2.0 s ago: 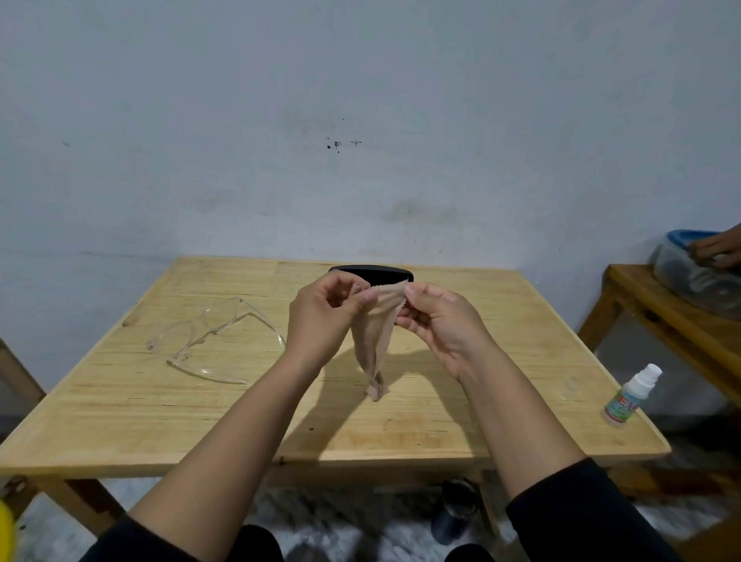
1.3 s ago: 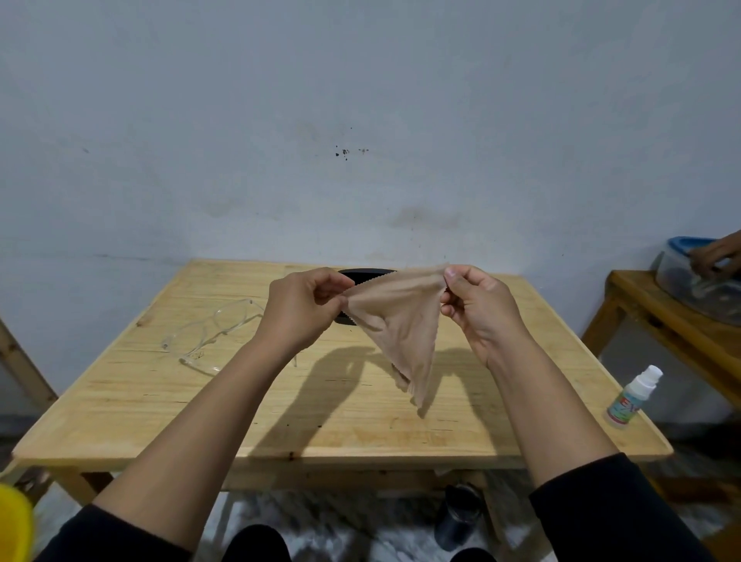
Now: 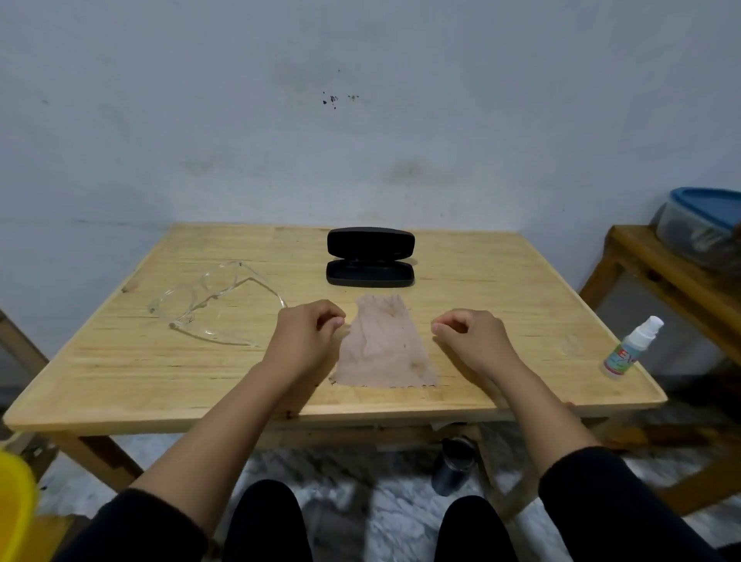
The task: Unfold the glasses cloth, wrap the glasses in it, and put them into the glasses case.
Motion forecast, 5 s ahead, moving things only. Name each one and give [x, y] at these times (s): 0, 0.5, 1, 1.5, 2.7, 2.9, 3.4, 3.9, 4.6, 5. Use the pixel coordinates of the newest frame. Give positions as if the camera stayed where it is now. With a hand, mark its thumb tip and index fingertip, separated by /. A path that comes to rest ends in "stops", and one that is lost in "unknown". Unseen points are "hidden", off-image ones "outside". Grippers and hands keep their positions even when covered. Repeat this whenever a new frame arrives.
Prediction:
clear-framed glasses: [211, 299] [211, 299] [211, 299] [211, 299] [217, 295] [221, 293] [307, 297] [384, 325] [382, 316] [382, 316]
left hand: [340, 314]/[344, 313] [354, 308]/[352, 313] [349, 295]/[356, 297] [358, 306]/[354, 294] [186, 328]/[187, 315] [174, 318]/[182, 309] [253, 270]/[256, 263] [343, 298]/[349, 294] [335, 314]/[335, 298] [350, 382]/[352, 372]
right hand: [435, 322]/[429, 321] [403, 301]/[399, 304] [416, 294]/[409, 287] [404, 311]/[400, 300] [283, 289]/[262, 279] [277, 282]/[261, 276] [353, 248]/[345, 243] [438, 288]/[430, 283] [444, 318]/[444, 304] [425, 378]/[423, 370]

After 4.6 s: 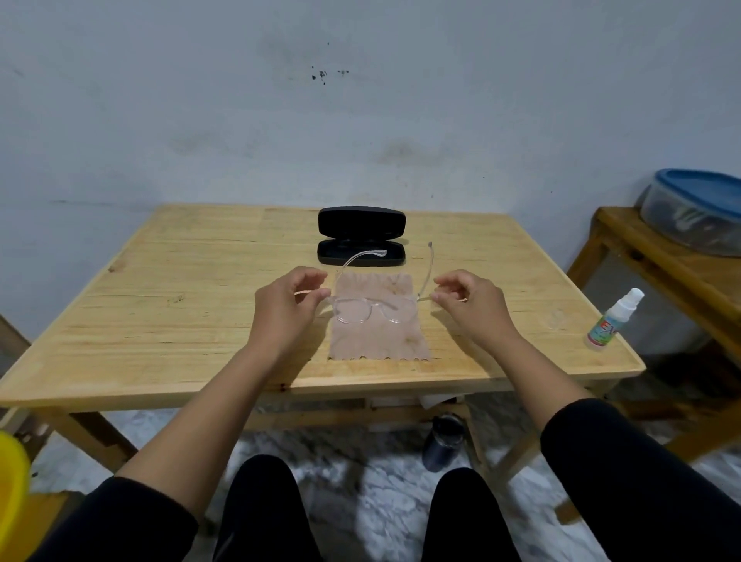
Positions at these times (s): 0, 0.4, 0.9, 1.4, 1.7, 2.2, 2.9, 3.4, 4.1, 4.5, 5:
beige glasses cloth: [377, 322] [375, 320] [373, 300] [374, 298] [374, 301] [368, 293] [370, 309] [373, 314] [372, 305] [365, 242] [362, 250]
clear-framed glasses: [374, 304] [374, 304] [374, 304] [374, 304] [374, 304] [374, 304] [370, 294] [370, 300] [372, 289] [366, 226] [362, 237]
left hand: [327, 288]/[327, 273] [342, 355]/[345, 345] [338, 284]/[333, 288] [317, 266]/[319, 270] [343, 279]/[339, 274] [328, 270]/[333, 276] [323, 289]/[328, 287] [338, 292]/[345, 290] [341, 293]/[340, 279] [336, 228]/[336, 215] [333, 239]/[334, 230]
right hand: [434, 292]/[434, 279] [416, 350]/[414, 343] [416, 292]/[413, 293] [441, 278]/[435, 274] [404, 279]/[406, 274] [406, 274]/[403, 277] [417, 289]/[414, 281] [403, 299]/[399, 293] [407, 293]/[405, 280] [400, 235]/[398, 224] [392, 243]/[391, 236]

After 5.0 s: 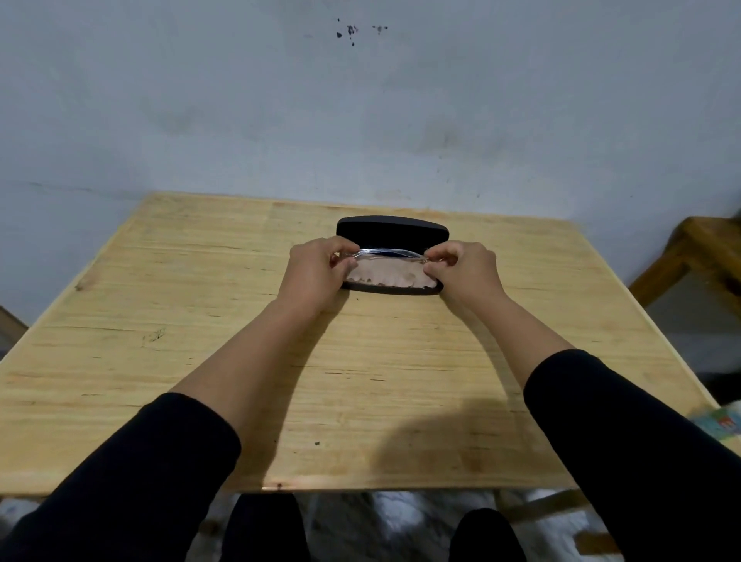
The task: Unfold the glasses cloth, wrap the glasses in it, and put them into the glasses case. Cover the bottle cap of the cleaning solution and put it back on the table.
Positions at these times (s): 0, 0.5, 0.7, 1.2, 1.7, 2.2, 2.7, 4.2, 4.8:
black glasses case: [393, 247] [393, 247] [391, 251] [390, 255] [390, 267] [387, 226] [383, 208] stops
left hand: [354, 258]/[356, 245] [351, 259]/[338, 239] [363, 286]/[327, 244] [354, 286]/[325, 244] [351, 286]/[337, 249] [352, 236]/[338, 211] [348, 212]/[338, 192] [590, 223]/[566, 181] [657, 403]/[634, 350]
right hand: [428, 265]/[427, 254] [433, 254]/[435, 248] [452, 222]/[453, 225] [439, 244]/[439, 245] [429, 280]/[440, 257] [422, 236]/[434, 213] [415, 217]/[427, 198] [691, 233]/[731, 187] outside

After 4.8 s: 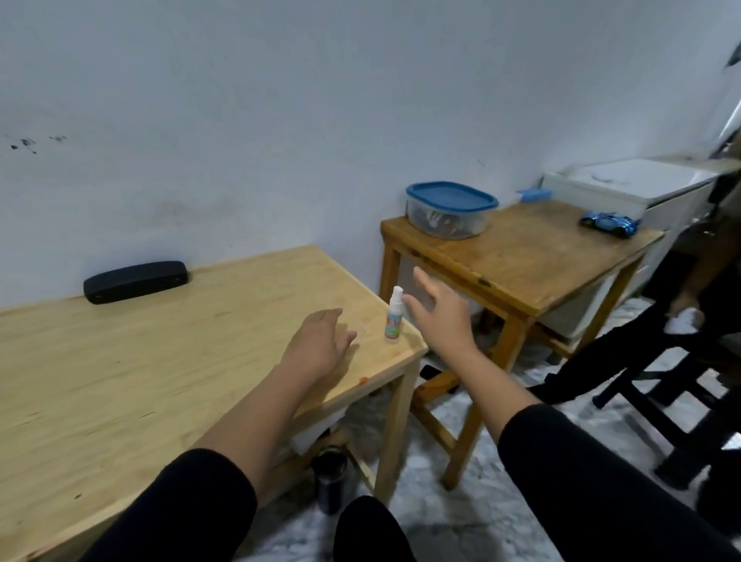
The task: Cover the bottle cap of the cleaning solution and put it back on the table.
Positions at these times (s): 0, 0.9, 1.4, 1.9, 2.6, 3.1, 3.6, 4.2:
small spray bottle of cleaning solution: [395, 314] [394, 315] [395, 313] [394, 311] [393, 314] [363, 293] [266, 266] [205, 249]
small clear bottle cap: [360, 330] [361, 330] [397, 281] [397, 290] [395, 293] [367, 271] [265, 245] [201, 229]
left hand: [354, 328]/[339, 305] [363, 327]/[367, 318] [396, 283]/[403, 269] [392, 300]/[397, 276] [386, 313]/[391, 291] [339, 299]/[333, 284] [194, 311]/[182, 312] [186, 309]/[169, 300]
right hand: [403, 296]/[417, 267] [394, 314]/[404, 293] [394, 316]/[402, 294] [396, 315]/[404, 275] [396, 317]/[397, 284] [362, 295]/[368, 260] [262, 265]/[264, 234] [204, 244]/[199, 222]

